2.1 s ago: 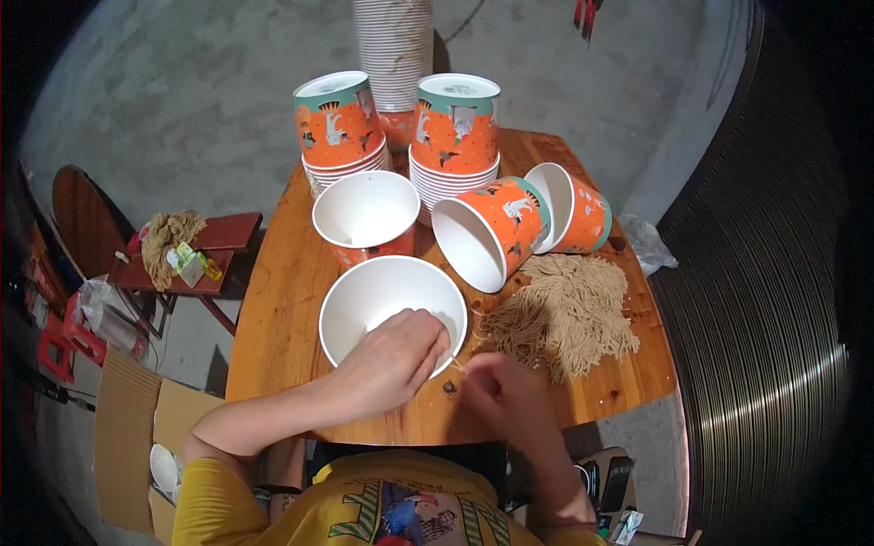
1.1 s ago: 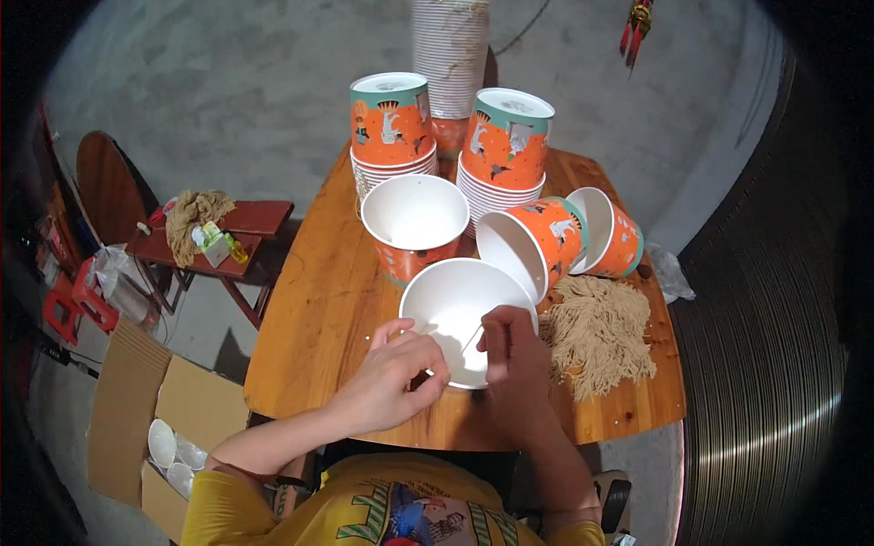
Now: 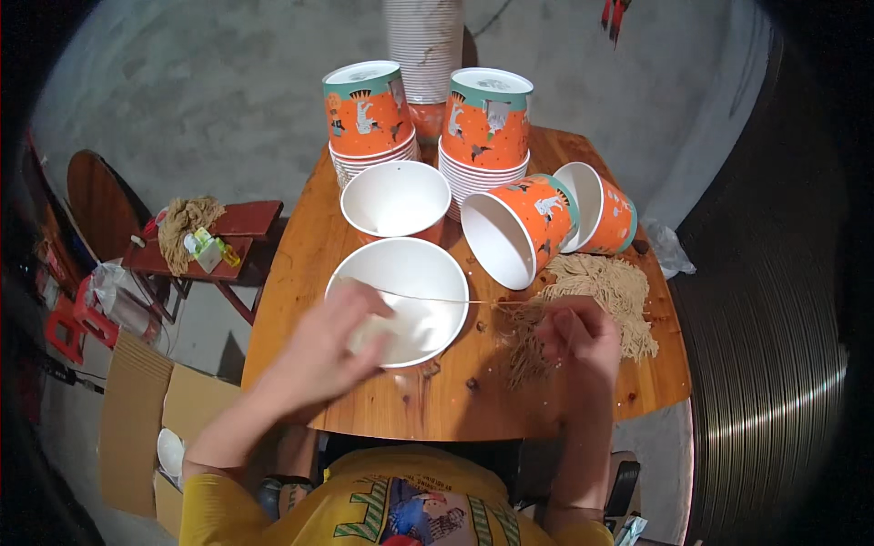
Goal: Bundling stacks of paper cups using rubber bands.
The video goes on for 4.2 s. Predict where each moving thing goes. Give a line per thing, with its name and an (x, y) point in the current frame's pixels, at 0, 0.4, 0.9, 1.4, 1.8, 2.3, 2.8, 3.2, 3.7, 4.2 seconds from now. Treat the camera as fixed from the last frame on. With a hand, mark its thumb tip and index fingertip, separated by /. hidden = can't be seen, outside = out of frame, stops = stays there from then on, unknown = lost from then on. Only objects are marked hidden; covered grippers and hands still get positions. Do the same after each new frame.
orange printed paper cup: (399, 304) (393, 309) (389, 309) (378, 314) (381, 319) (383, 322) (382, 321) (384, 322) (390, 318) (426, 320)
piece of tan twine: (457, 302) (434, 283) (417, 272) (398, 281) (396, 295) (418, 298) (438, 294) (440, 292) (446, 293) (449, 307)
left hand: (379, 330)/(385, 313) (382, 341)/(387, 326) (363, 336)/(366, 320) (360, 323)/(375, 301) (382, 345)/(395, 328) (386, 353)/(402, 335) (393, 353)/(403, 335) (399, 359)/(414, 329) (399, 359)/(424, 324) (393, 340)/(416, 305)
right hand: (556, 312)/(548, 304) (578, 282)/(558, 301) (443, 325)/(434, 324) (436, 333)/(430, 338) (433, 348)/(431, 349) (445, 364)/(442, 367) (450, 359)/(448, 355) (443, 361)/(448, 357) (436, 358)/(441, 352) (422, 349)/(435, 350)

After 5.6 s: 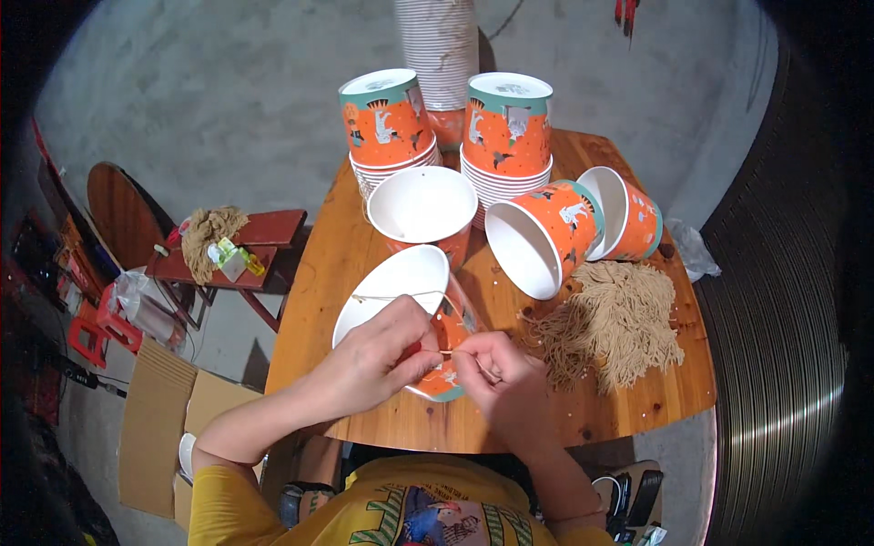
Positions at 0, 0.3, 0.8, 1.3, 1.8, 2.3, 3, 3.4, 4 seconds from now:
orange printed paper cup: (407, 322) (414, 329) (414, 331) (424, 336) stops
piece of tan twine: (440, 293) (440, 290) (450, 298) (472, 319) (494, 350) (417, 327) (416, 324) (458, 324) (417, 321)
left hand: (434, 358)/(433, 346) (432, 355)/(425, 310) (443, 374)/(443, 322) (464, 354)/(475, 354) (469, 355)/(463, 355) (481, 353)/(481, 357) (485, 371)/(495, 371) (484, 360)/(486, 365) (484, 360)/(485, 363)
right hand: (459, 361)/(467, 351) (465, 341)/(474, 336) (461, 340)/(473, 336) (479, 368)/(486, 361) (516, 396)/(522, 387) (476, 381)/(483, 376) (475, 345)/(485, 336) (494, 382)/(498, 368) (491, 383)/(498, 364)

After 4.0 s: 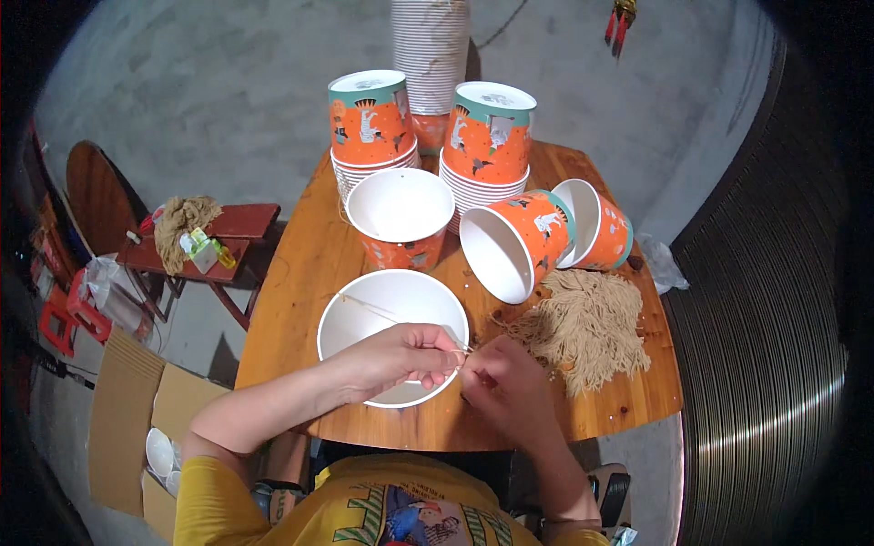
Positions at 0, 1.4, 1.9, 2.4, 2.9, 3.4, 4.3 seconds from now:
left hand: (457, 358)/(457, 361) (444, 354)/(451, 323) (445, 359)/(449, 341) (443, 349)/(441, 342) (444, 354)/(438, 345) (443, 357)/(438, 335) (444, 354)/(439, 338)
right hand: (463, 380)/(470, 362) (456, 361)/(465, 353) stops

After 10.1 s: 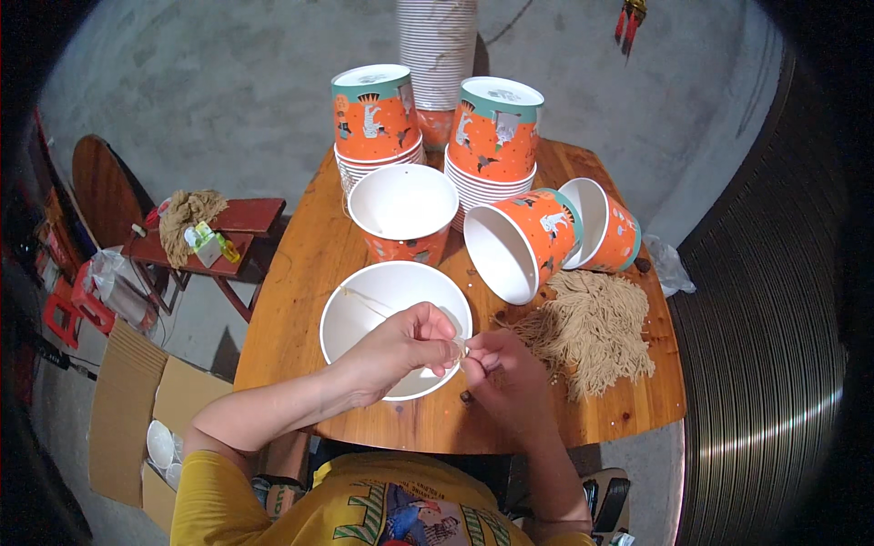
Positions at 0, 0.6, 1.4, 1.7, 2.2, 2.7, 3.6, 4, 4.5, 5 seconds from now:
piece of tan twine: (386, 310) (387, 311) (392, 315) (393, 317) (393, 314) (392, 314) (432, 321) (424, 314) (420, 312) (416, 304)
left hand: (457, 350)/(451, 337) (456, 352)/(451, 336) (460, 360)/(460, 341) (456, 360)/(457, 344) (449, 354)/(449, 350) (450, 351)/(449, 348) (448, 382)/(427, 364) (392, 399)/(386, 385) (405, 374)/(402, 374) (393, 397)/(399, 370)
right hand: (466, 362)/(474, 347) (473, 357)/(477, 348) (474, 348)/(476, 344) (476, 347)/(476, 344) (484, 352)/(483, 346) (461, 363)/(469, 349) (494, 360)/(497, 341) (442, 348)/(448, 334) (434, 329)/(435, 319) (431, 306)/(436, 302)

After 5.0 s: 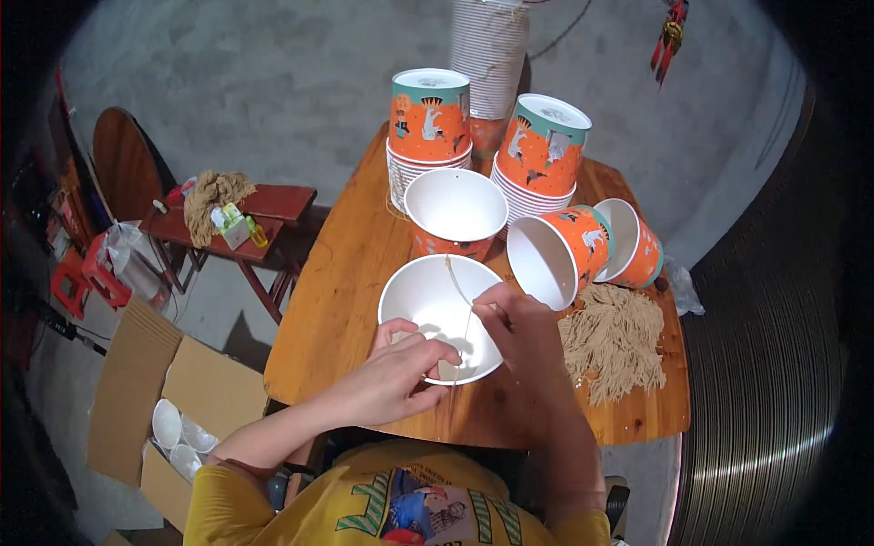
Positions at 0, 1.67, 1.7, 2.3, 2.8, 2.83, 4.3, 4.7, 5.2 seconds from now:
orange printed paper cup: (442, 319) (436, 60) (438, 64) (430, 96) (439, 103) (437, 102) (424, 64) (433, 105) (451, 106)
left hand: (443, 390)/(453, 364) (429, 74)/(378, 38) (430, 77)/(379, 40) (402, 151)/(379, 113) (455, 84)/(417, 69) (454, 84)/(417, 69) (428, 30)/(388, 20) (441, 85)/(409, 61) (417, 124)/(405, 98)
right hand: (483, 307)/(487, 303) (481, 96)/(464, 102) (474, 101)/(458, 110) (559, 308)/(547, 302) outside/(694, 512) outside/(699, 507) (740, 530)/(694, 499) (718, 518)/(681, 498) (681, 502)/(672, 467)

